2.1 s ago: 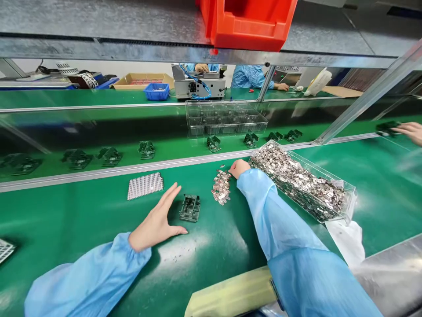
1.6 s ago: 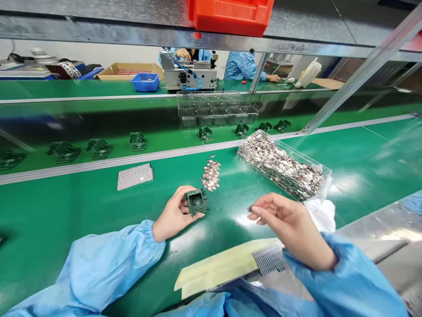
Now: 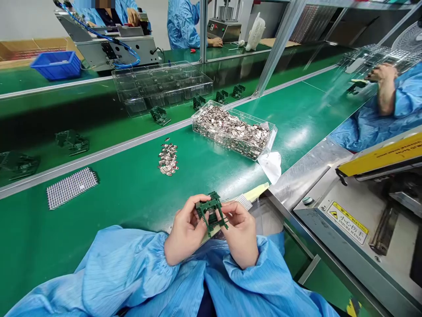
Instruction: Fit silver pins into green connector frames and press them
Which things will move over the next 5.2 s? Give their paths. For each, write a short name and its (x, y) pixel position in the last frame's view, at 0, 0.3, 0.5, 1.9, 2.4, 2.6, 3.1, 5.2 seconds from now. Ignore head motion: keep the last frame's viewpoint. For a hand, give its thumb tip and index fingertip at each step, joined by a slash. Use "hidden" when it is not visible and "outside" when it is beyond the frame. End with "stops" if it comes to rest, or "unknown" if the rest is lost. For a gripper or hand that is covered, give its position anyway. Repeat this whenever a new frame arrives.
green connector frame: (212, 213) (217, 218) (228, 222) (239, 198) (242, 202) (244, 205) (254, 217) hidden
left hand: (211, 213)/(210, 200) (216, 218)/(215, 205) (228, 222)/(224, 207) (242, 201)/(233, 189) (241, 208)/(238, 194) (242, 212)/(239, 195) (253, 220)/(248, 203) unknown
right hand: (216, 211)/(220, 214) (221, 216)/(225, 220) (244, 221)/(240, 221) (238, 228)/(238, 235) (246, 206)/(244, 207) (244, 207)/(244, 210) (259, 229)/(272, 199) unknown

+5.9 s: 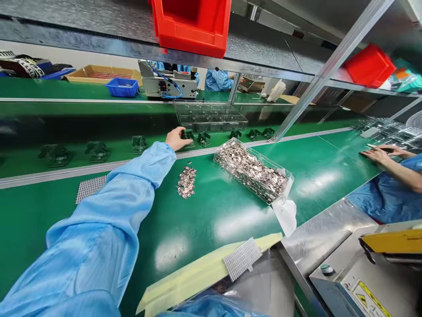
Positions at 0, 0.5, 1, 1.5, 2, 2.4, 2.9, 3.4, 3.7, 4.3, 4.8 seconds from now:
green connector frame: (139, 144) (145, 165) (151, 188) (141, 218) (164, 221) (205, 246) (207, 256) (206, 262) (214, 273) (279, 267) (277, 254)
small silver contact piece: hidden hidden (194, 204) (202, 218) (214, 237) (227, 259) hidden hidden hidden hidden hidden
left hand: (193, 143)/(187, 132) (156, 143)/(150, 134) (166, 190)/(164, 179) (151, 235)/(145, 194) (175, 231)/(166, 210) (210, 259)/(200, 228) (207, 267)/(207, 240) (206, 258)/(206, 243) (214, 267)/(210, 247) (261, 255)/(248, 236) (261, 250)/(248, 232)

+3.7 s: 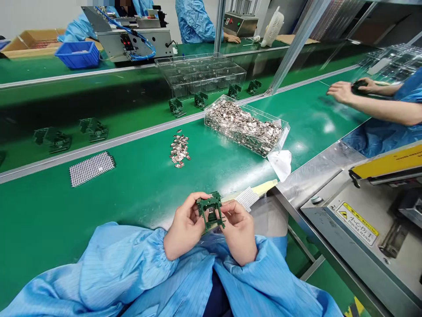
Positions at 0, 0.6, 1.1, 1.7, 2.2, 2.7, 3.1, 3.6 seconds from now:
green connector frame: (210, 210) (253, 192) (254, 190) (253, 190) (252, 190) (251, 190) (258, 198) (260, 204)
left hand: (216, 212)/(211, 199) (259, 197)/(246, 185) (259, 193)/(247, 183) (257, 194)/(246, 183) (257, 195)/(246, 183) (255, 193)/(245, 182) (253, 201)/(252, 188) (252, 206)/(252, 192)
right hand: (215, 211)/(220, 212) (259, 218)/(250, 220) (248, 210)/(240, 219) (248, 215)/(243, 225) (243, 214)/(241, 225) (256, 212)/(253, 217) (256, 199)/(255, 200) (256, 201)/(261, 208)

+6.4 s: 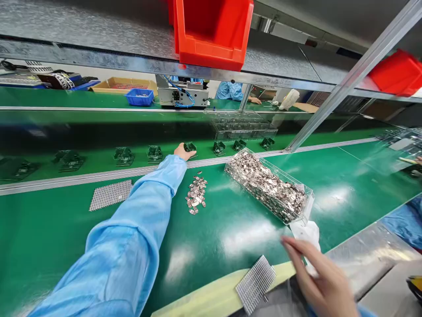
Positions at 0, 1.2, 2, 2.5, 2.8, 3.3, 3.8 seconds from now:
green connector frame: (190, 147) (200, 149) stops
green connector frame: (155, 153) (155, 222) (222, 276) (228, 289) (227, 289) (230, 300) outside
left hand: (195, 152)/(186, 142) (160, 237)/(155, 192) (225, 295)/(218, 251) (220, 298)/(227, 266) (219, 286)/(223, 267) (220, 291)/(224, 274) outside/(242, 296)

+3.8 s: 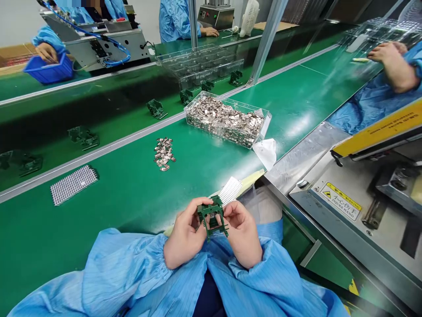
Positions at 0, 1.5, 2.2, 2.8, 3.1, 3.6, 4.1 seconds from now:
green connector frame: (212, 217) (233, 186) (234, 188) (236, 193) (237, 193) (359, 259) outside
left hand: (209, 218)/(212, 204) (234, 190)/(231, 178) (232, 191)/(229, 179) (233, 198)/(230, 184) (233, 199)/(232, 184) (315, 246)/(331, 215) outside
right hand: (214, 215)/(226, 217) (233, 206)/(231, 213) (254, 199)/(251, 197) (236, 193)/(235, 196) (239, 194)/(241, 195) (377, 285)/(402, 243) unknown

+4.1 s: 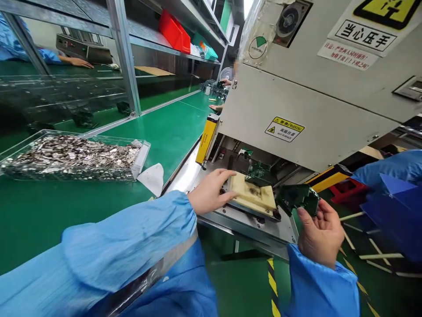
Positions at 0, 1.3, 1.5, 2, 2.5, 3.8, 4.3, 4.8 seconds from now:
green connector frame: hidden (179, 214) (182, 216) (155, 198) outside outside stops
green connector frame: (298, 201) (253, 184) (253, 184) hidden hidden hidden hidden hidden
left hand: (238, 192)/(237, 174) (184, 211)/(185, 210) (180, 213)/(185, 210) (141, 197)/(148, 189) outside outside outside outside/(3, 291)

